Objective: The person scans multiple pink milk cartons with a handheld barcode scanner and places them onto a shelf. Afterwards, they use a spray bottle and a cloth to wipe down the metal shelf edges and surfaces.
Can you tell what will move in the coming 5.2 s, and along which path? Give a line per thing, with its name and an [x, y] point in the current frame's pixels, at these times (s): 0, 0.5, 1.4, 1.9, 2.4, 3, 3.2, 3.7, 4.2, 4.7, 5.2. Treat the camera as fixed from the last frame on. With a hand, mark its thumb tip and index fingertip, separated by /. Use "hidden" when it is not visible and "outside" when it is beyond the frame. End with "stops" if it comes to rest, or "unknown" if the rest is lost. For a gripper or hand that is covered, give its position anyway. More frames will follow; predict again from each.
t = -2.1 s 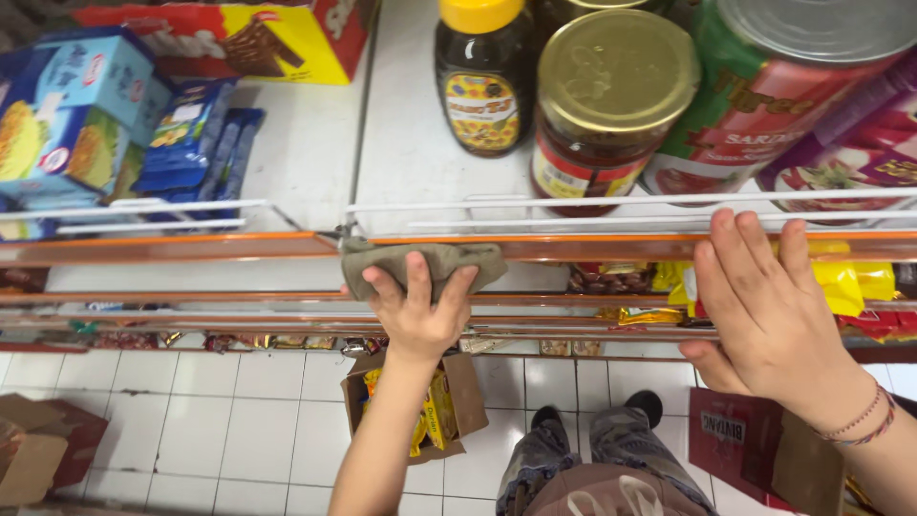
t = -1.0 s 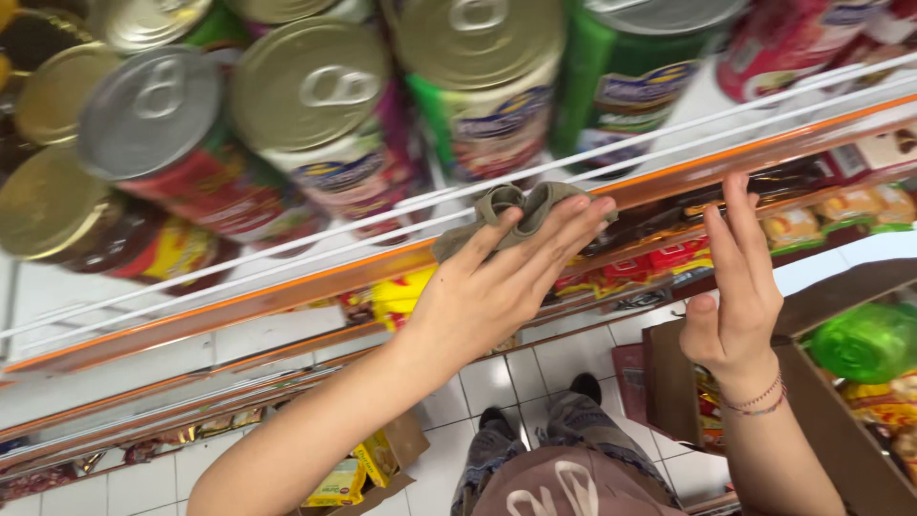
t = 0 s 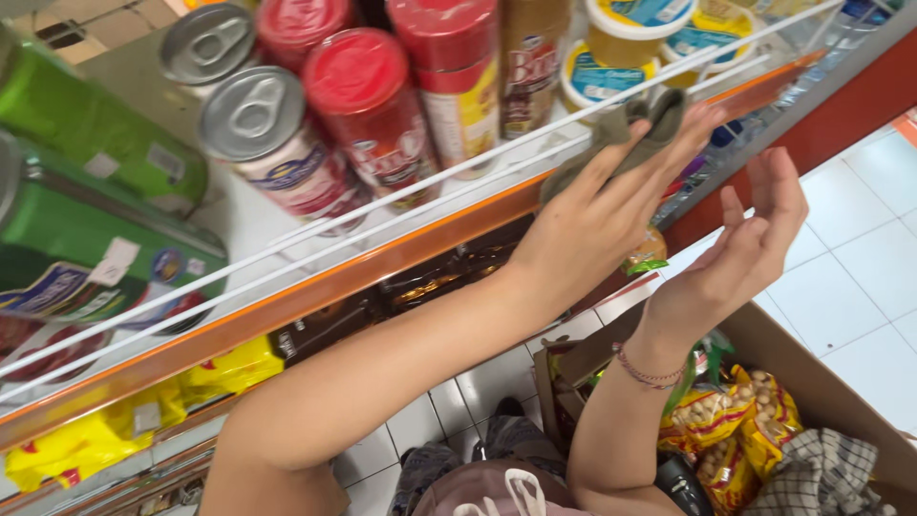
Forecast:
olive green cloth: [628, 140] [740, 98] [512, 223] [373, 295] [470, 243] [760, 113] [738, 132] [375, 292] [46, 444] outside outside
left hand: [635, 196]/[682, 129] [711, 180]/[776, 109] [511, 235]/[553, 201] [408, 306]/[426, 277] [504, 281]/[501, 214] [804, 157]/[834, 76] [751, 183]/[776, 98] [410, 332]/[396, 259] [97, 469]/[45, 414] outside outside
right hand: [764, 217]/[770, 164] [795, 220]/[798, 166] [606, 222]/[623, 175] [538, 249]/[545, 213] [583, 261]/[581, 232] [828, 293]/[834, 281] [799, 283]/[805, 264] [498, 320]/[497, 299] [173, 472]/[177, 445] outside outside

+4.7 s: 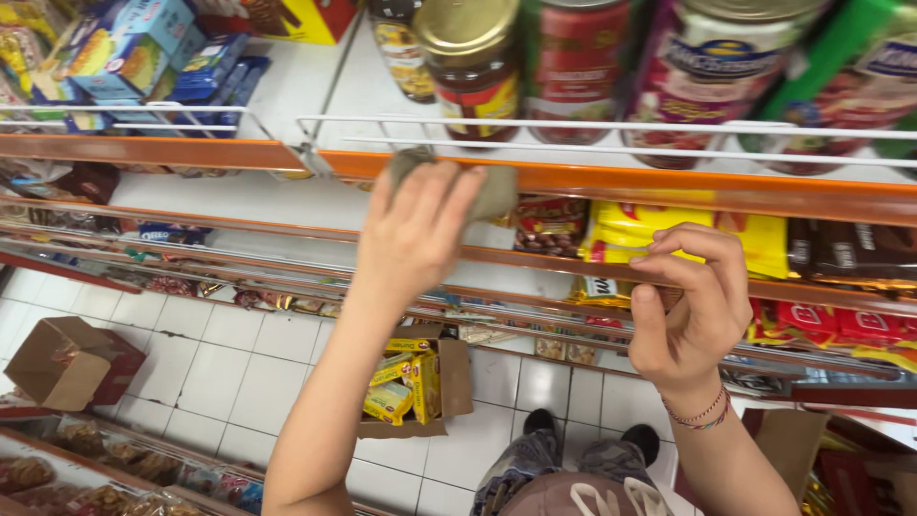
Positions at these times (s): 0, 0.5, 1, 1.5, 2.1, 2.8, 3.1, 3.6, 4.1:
olive green cloth: [451, 186] [447, 201] [411, 262] [504, 273] [554, 283] [783, 305] [902, 320] outside outside
left hand: [455, 208]/[469, 167] [477, 221]/[487, 204] [420, 283]/[433, 264] [513, 286]/[535, 275] [573, 300]/[603, 287] [788, 324]/[851, 302] [899, 343]/outside outside outside
right hand: [636, 277]/[640, 261] [528, 266]/[534, 240] [548, 318]/[542, 298] [570, 326]/[567, 305] [621, 339]/[619, 316] [824, 397]/[832, 374] outside outside outside

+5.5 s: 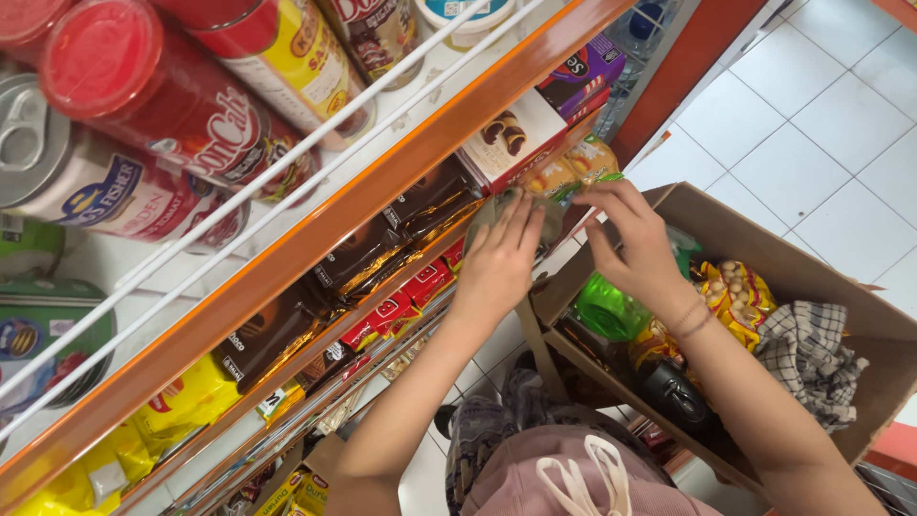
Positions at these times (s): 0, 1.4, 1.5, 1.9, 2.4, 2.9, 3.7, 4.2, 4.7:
olive green cloth: [513, 219] [536, 197] [559, 173] [507, 214] [370, 323] [243, 425] outside outside [339, 496]
left hand: [523, 244]/[535, 205] [549, 225]/[545, 183] [570, 197]/[565, 157] [521, 235]/[510, 195] [389, 346]/[372, 306] [264, 443]/[241, 412] outside outside outside/[302, 500]
right hand: [591, 226]/[578, 200] [597, 214]/[581, 172] [610, 217]/[587, 174] [591, 228]/[569, 195] [430, 356]/[393, 319] [299, 455]/[253, 433] outside outside [371, 496]/[369, 464]

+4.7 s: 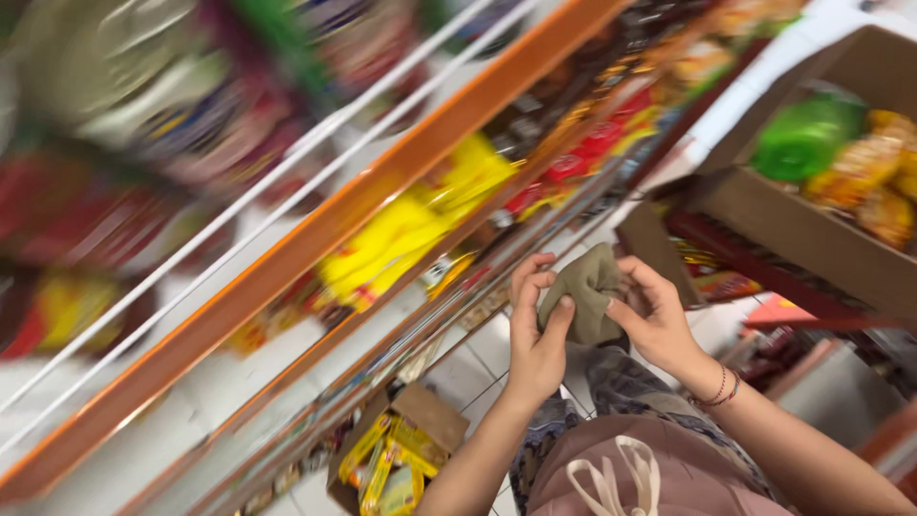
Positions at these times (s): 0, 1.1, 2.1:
olive green cloth: [585, 294] [894, 198] hidden
checkered cloth: hidden [884, 224] [775, 230]
left hand: [569, 302]/[562, 286] [880, 215]/[879, 181] outside/[870, 116]
right hand: [604, 303]/[599, 275] outside outside

